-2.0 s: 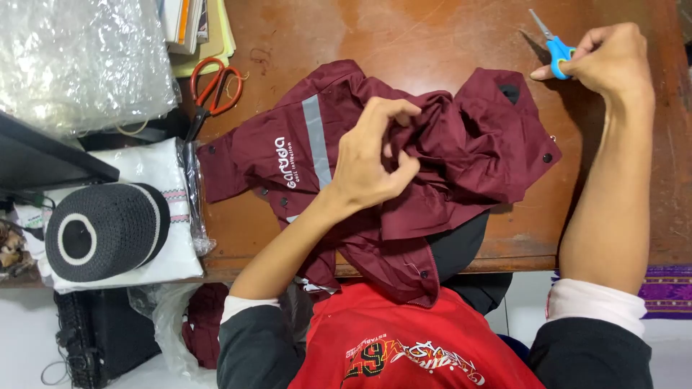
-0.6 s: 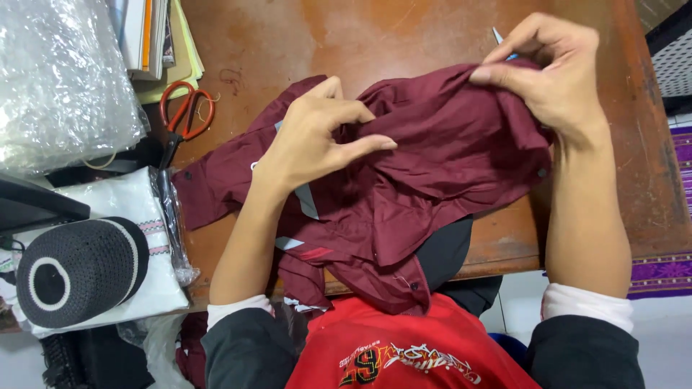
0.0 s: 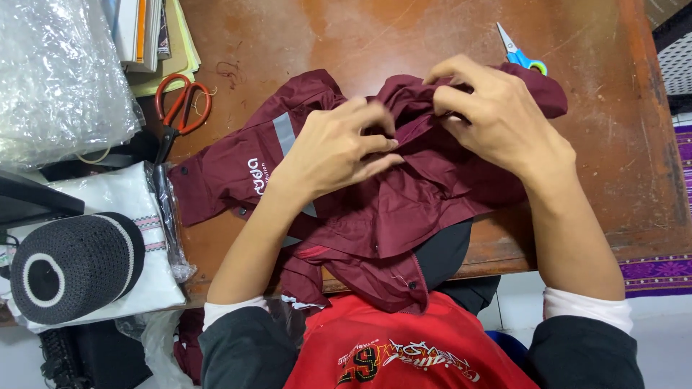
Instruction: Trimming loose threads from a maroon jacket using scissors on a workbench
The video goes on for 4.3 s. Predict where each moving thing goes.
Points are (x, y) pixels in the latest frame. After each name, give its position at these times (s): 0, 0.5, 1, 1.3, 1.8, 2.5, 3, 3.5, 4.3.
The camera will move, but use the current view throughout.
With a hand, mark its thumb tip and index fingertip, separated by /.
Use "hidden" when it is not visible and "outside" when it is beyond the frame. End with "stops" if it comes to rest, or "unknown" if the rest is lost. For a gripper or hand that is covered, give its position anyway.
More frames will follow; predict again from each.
left hand: (402, 160)/(387, 147) (388, 116)/(382, 119) (370, 94)/(365, 99) (362, 95)/(344, 101) (370, 92)/(347, 106) (393, 121)/(402, 99) (375, 113)/(381, 108) (382, 118)/(377, 134) (409, 131)/(408, 112)
right hand: (450, 106)/(447, 109) (451, 107)/(434, 129) (418, 114)/(446, 126) (409, 102)/(442, 83) (412, 104)/(439, 87) (418, 118)/(402, 95) (425, 110)/(421, 111) (433, 101)/(455, 118) (426, 114)/(431, 116)

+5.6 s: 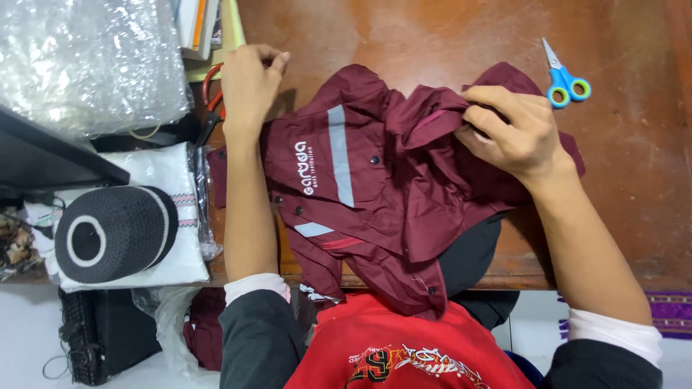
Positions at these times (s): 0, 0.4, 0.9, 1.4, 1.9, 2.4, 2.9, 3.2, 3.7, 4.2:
left hand: (288, 55)/(285, 62) (219, 18)/(226, 18) (439, 111)/(441, 97) (423, 91)/(398, 116) (426, 94)/(406, 120) (437, 103)/(428, 93) (432, 125)/(432, 110) (379, 54)/(378, 57) (302, 26)/(288, 56) (428, 167)/(414, 138)
right hand: (458, 113)/(471, 116) (469, 108)/(473, 119) (451, 106)/(449, 117) (446, 112)/(439, 136) (433, 127)/(461, 138) (438, 127)/(471, 96) (442, 121)/(481, 95) (445, 114)/(485, 88) (447, 120)/(475, 90) (459, 144)/(466, 117)

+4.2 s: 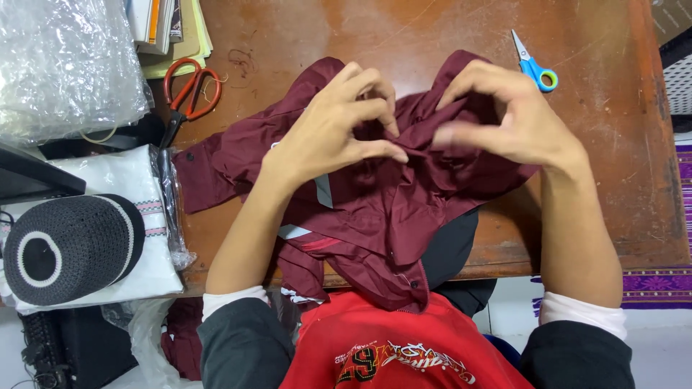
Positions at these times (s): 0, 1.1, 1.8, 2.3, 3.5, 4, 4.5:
maroon jacket: (381, 180) (394, 182) (395, 177) (389, 175) stops
left hand: (406, 164)/(390, 135) (380, 102)/(349, 122) (401, 123)/(393, 111) (395, 128)/(401, 95) (421, 137)/(419, 115) (426, 145)/(410, 122) (403, 97)/(403, 97)
right hand: (436, 139)/(442, 111) (479, 89)/(482, 87) (478, 87)/(535, 33) (463, 75)/(501, 38) (482, 88)/(484, 53) (450, 84)/(475, 50) (444, 85)/(473, 55)

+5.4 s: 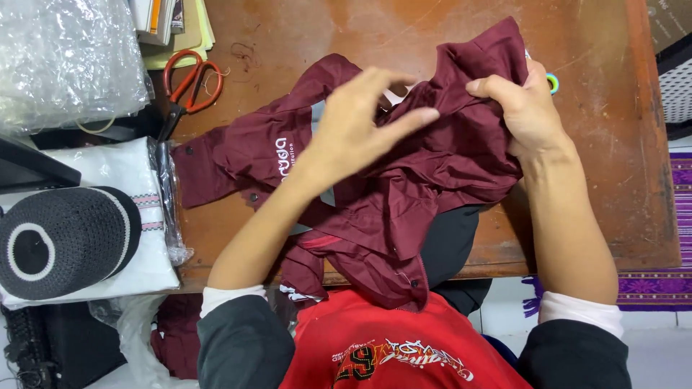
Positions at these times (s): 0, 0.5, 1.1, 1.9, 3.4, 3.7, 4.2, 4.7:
blue-handled scissors: (543, 75) (543, 75) (543, 75) (543, 75) (532, 69) (534, 72) (547, 23) (479, 108)
left hand: (432, 117)/(416, 83) (444, 133)/(421, 84) (419, 99)/(414, 92) (421, 111)/(419, 105) (404, 78)/(403, 83) (403, 78)/(401, 82) (400, 73)/(403, 76) (404, 81)/(405, 85)
right hand: (474, 83)/(498, 65) (440, 92)/(463, 75) (437, 97)/(448, 80) (434, 99)/(457, 89) (532, 78)/(550, 80) (528, 91)/(562, 86) (545, 49)/(548, 28) (500, 134)/(511, 111)

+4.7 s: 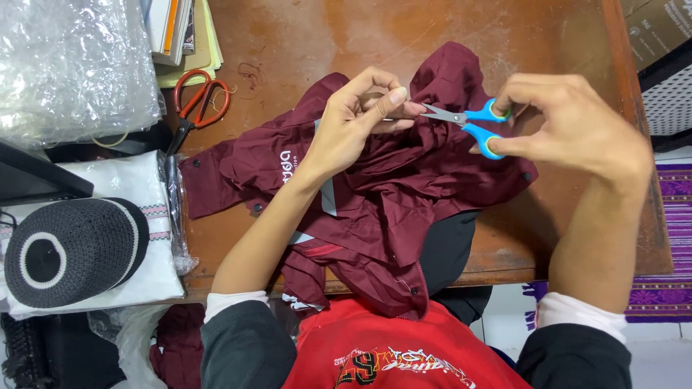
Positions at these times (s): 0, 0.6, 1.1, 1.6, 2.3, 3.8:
blue-handled scissors: (470, 121) (482, 116) (475, 128) (479, 139) (493, 101) (427, 88)
left hand: (401, 97)/(401, 100) (395, 95)/(399, 99) (401, 102)/(405, 103) (411, 116)/(415, 116) (256, 41)/(253, 62) (410, 117)/(409, 114)
right hand: (491, 145)/(501, 123) (508, 142)/(524, 127) (500, 148)/(524, 135) (506, 156)/(525, 145) (510, 123)/(533, 109) (439, 113)/(452, 102)

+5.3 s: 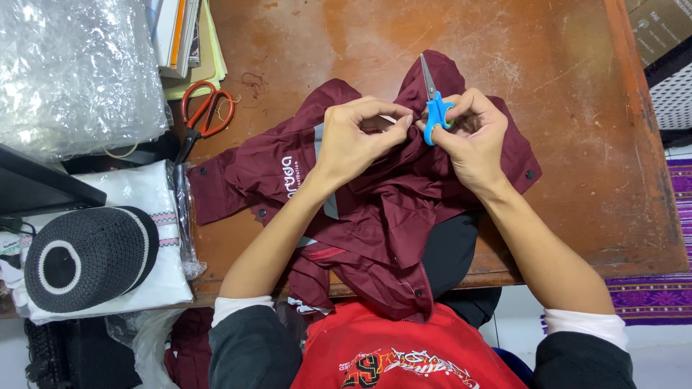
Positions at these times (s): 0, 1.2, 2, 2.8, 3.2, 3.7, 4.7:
maroon jacket: (387, 189) (385, 188) (382, 188) (380, 184) (379, 183) (379, 183) (368, 188)
blue-handled scissors: (436, 105) (447, 98) (425, 139) (404, 150) (408, 146) (409, 143) (444, 117)
left hand: (407, 122)/(409, 111) (378, 98)/(381, 97) (384, 120)/(382, 120) (372, 92)/(375, 97) (374, 93)/(375, 97) (375, 94)/(375, 97) (205, 42)/(207, 22)
right hand: (423, 127)/(445, 122) (428, 123)/(439, 128) (424, 163)/(434, 181) (408, 160)/(407, 194) (414, 152)/(410, 191) (415, 149)/(412, 188) (437, 134)/(439, 163)

